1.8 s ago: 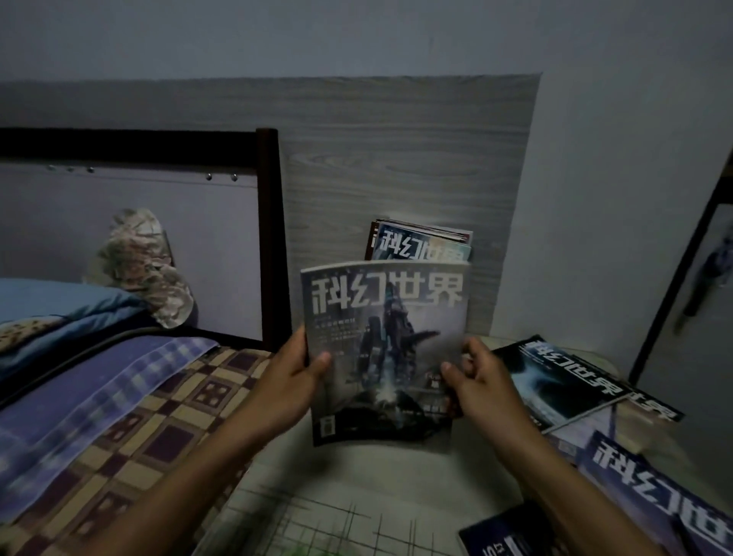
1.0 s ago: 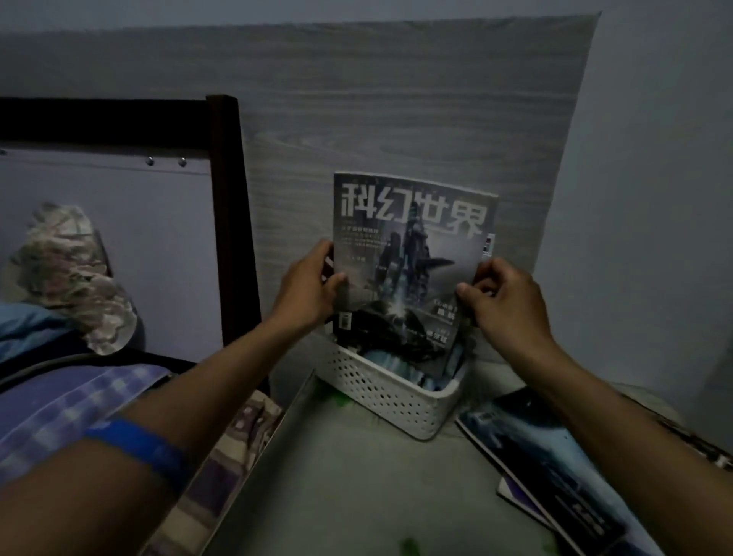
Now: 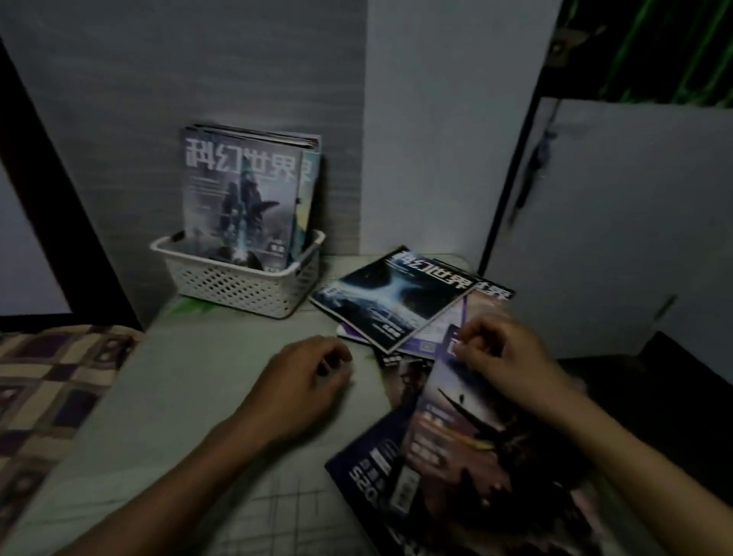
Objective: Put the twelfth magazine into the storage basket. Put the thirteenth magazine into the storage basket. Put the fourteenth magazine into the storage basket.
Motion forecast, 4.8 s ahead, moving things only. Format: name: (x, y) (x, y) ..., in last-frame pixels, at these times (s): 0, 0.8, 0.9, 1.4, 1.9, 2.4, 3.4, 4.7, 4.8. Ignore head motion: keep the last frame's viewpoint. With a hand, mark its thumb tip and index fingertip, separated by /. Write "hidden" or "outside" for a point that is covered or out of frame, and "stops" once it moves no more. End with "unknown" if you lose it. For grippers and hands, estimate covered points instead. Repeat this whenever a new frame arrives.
purple magazine with statue cover: (487, 459) (407, 305) (338, 264) (193, 306) (233, 158) (251, 207) (300, 181) stops
dark red magazine with blue back: (369, 476) (369, 476) (369, 476) (369, 476) hidden hidden (464, 524) (231, 192) (226, 153)
left hand: (351, 368)/(350, 366) (313, 305)/(313, 269) (245, 277)/(243, 246) (126, 337)/(146, 321) (168, 174)/(175, 162) (200, 233)/(183, 218) (389, 431)/(405, 413) (166, 214)/(173, 216) (170, 177)/(176, 185)
right hand: (455, 348)/(463, 349) (440, 335)/(443, 307) (392, 311)/(387, 300) (291, 315)/(278, 313) (291, 186)/(297, 187) (296, 234)/(305, 229) (529, 529)/(477, 485) (301, 220)/(289, 203) (291, 186)/(280, 168)

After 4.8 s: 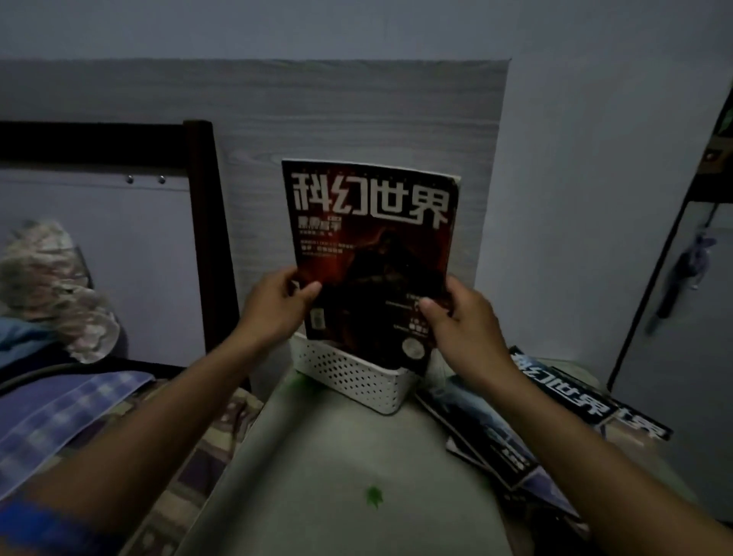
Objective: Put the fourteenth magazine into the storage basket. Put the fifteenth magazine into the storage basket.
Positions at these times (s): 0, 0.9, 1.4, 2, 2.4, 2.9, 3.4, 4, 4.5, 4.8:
purple magazine with statue cover: (427, 287) (427, 287) (427, 287) (428, 270) (422, 275) (425, 273) (421, 279) hidden hidden hidden
dark red magazine with blue back: (369, 264) (364, 307) (367, 308) (363, 308) (362, 306) stops
black magazine with blue glow cover: (527, 413) (527, 413) (527, 413) (527, 413) (527, 413) (527, 413) (527, 413) (514, 420) outside (480, 437)
stack of science fiction magazines: (391, 239) (391, 239) (391, 239) (374, 220) (370, 233) (377, 230) stops
left hand: (319, 279)/(322, 286) (355, 364)/(342, 357) (341, 336)/(335, 310) (340, 283)/(328, 267) (344, 280)/(339, 262) (346, 309)/(327, 277) (321, 321)/(305, 291) (464, 454)/(466, 469) (445, 536)/(459, 528) (388, 457)/(400, 436)
right hand: (423, 297)/(415, 280) (378, 380)/(374, 377) (402, 327)/(420, 316) (383, 280)/(406, 261) (376, 302)/(406, 259) (377, 304)/(411, 272) (429, 341)/(454, 317) (541, 486)/(515, 460) outside (532, 440)/(551, 411)

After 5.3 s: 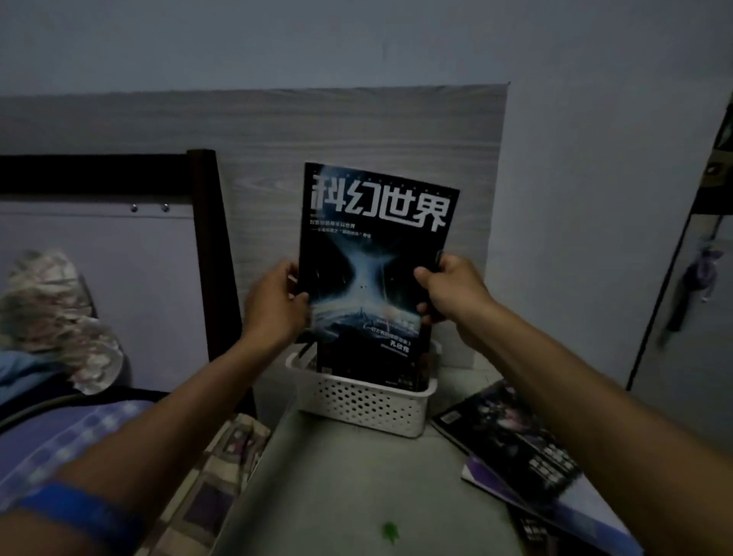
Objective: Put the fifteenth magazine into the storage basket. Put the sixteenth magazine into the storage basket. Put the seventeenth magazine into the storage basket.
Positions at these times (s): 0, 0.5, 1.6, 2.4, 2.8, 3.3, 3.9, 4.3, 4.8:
black magazine with blue glow cover: (372, 275) (363, 327) (388, 321) (388, 321) (388, 321) hidden hidden hidden hidden
dark magazine with armored figures cover: (510, 441) (510, 441) (558, 484) (475, 473) (383, 466) (367, 314) (374, 328) stops
silver-blue magazine with purple back: (573, 510) (573, 510) (573, 510) (573, 510) (573, 510) (573, 510) (546, 453) (558, 461) (583, 453)
left hand: (308, 291)/(310, 278) (317, 350)/(319, 336) (421, 456)/(412, 445) (394, 478)/(391, 447) (303, 458)/(311, 424) (318, 319)/(316, 312) (400, 463)/(393, 450) (438, 513)/(444, 511) (485, 513)/outside
right hand: (415, 268)/(410, 268) (406, 319)/(409, 323) outside/(565, 552) (544, 488)/(528, 438) (463, 462)/(454, 444) (420, 320)/(422, 320) (486, 507)/(500, 437) (505, 516)/(533, 497) (625, 485)/(614, 470)

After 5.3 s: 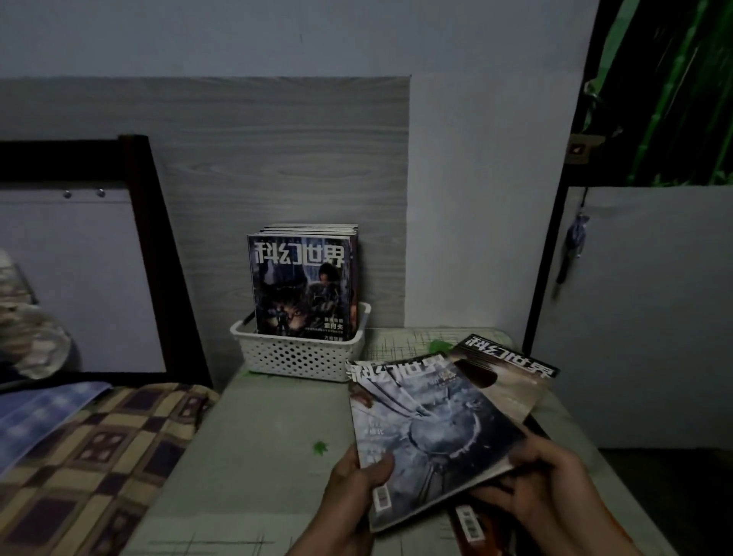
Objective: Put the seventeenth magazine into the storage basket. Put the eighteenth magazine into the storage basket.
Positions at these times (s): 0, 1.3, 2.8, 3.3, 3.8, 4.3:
silver-blue magazine with purple back: (429, 436) (301, 292) (298, 292) (298, 292) (298, 292) hidden
beige magazine with black sphere cover: (500, 376) (500, 376) (500, 390) (401, 461) (351, 326) (302, 268)
left hand: (395, 463)/(396, 443) (284, 323)/(280, 334) (358, 450)/(365, 438) (366, 457)/(367, 442) (296, 337)/(296, 318) (238, 300)/(241, 290)
right hand: (506, 458)/(472, 415) (334, 295)/(344, 289) (433, 383)/(434, 387) (376, 514)/(388, 498) (404, 336)/(398, 319) (357, 286)/(355, 281)

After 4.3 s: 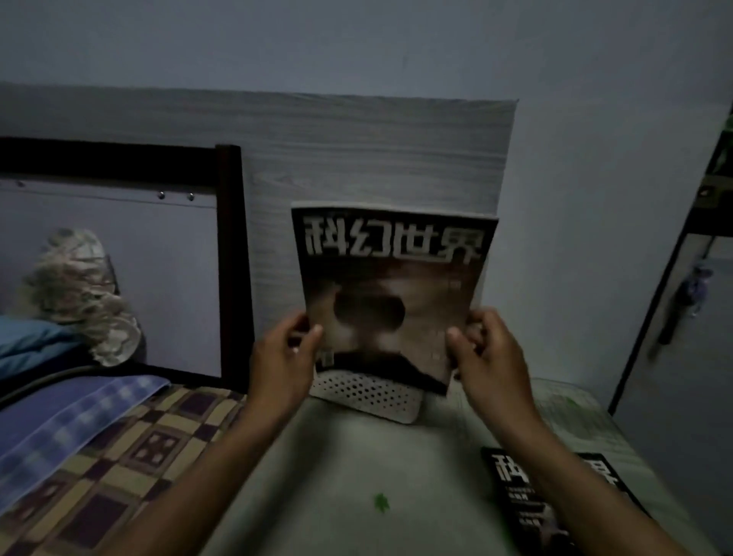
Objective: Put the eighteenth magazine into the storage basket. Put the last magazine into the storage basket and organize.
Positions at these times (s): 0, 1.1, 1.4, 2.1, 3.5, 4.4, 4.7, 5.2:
beige magazine with black sphere cover: (387, 298) (362, 313) (362, 313) (362, 313) hidden hidden hidden hidden
orange-black magazine with robot cover: (561, 504) outside outside (452, 445) (387, 342) (437, 408) (437, 395) (439, 389)
white perforated storage basket: (366, 395) (366, 395) (366, 395) (366, 395) (381, 417) (427, 507) (430, 471) (427, 478)
stack of science fiction magazines: (388, 251) (388, 251) (388, 251) (388, 251) (398, 258) (434, 291) (434, 273) (436, 280)
left hand: (317, 325)/(320, 313) (399, 466)/(402, 460) (485, 512)/(491, 513) (422, 427)/(419, 424) (340, 379)/(342, 384) (393, 404)/(378, 353) (400, 384)/(373, 334) (392, 430)/(369, 369)
right hand: (450, 328)/(448, 321) (514, 504)/(512, 482) outside (505, 462)/(493, 448) (413, 399)/(416, 406) (476, 412)/(480, 351) (479, 371)/(489, 322) (471, 443)/(497, 383)

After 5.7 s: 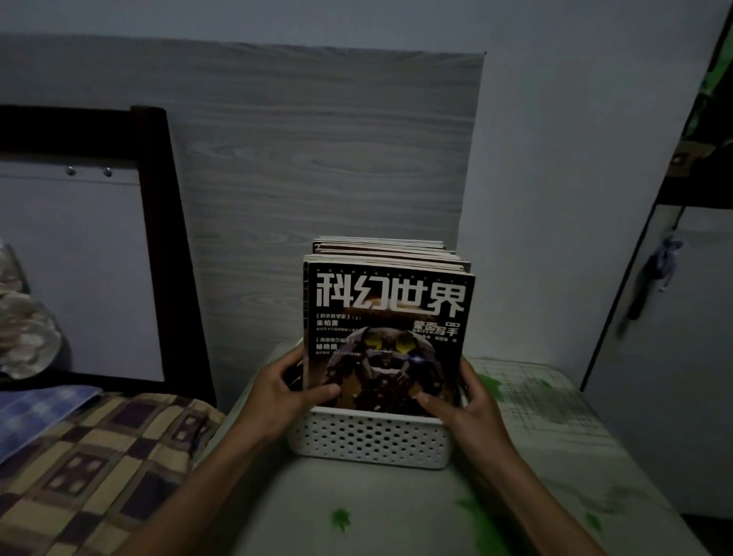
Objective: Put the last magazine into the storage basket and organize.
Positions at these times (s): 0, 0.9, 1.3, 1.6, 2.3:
orange-black magazine with robot cover: (386, 346) (366, 304) stops
white perforated storage basket: (372, 438) (356, 372) stops
stack of science fiction magazines: (381, 244) (364, 229) stops
left hand: (340, 392)/(327, 346) (336, 351)/(331, 308) (335, 349)/(333, 307) (332, 351)/(331, 312) (285, 251)/(319, 262)
right hand: (414, 394)/(436, 345) (376, 353)/(395, 301) (374, 353)/(396, 299) (376, 353)/(396, 301) (384, 283)/(393, 272)

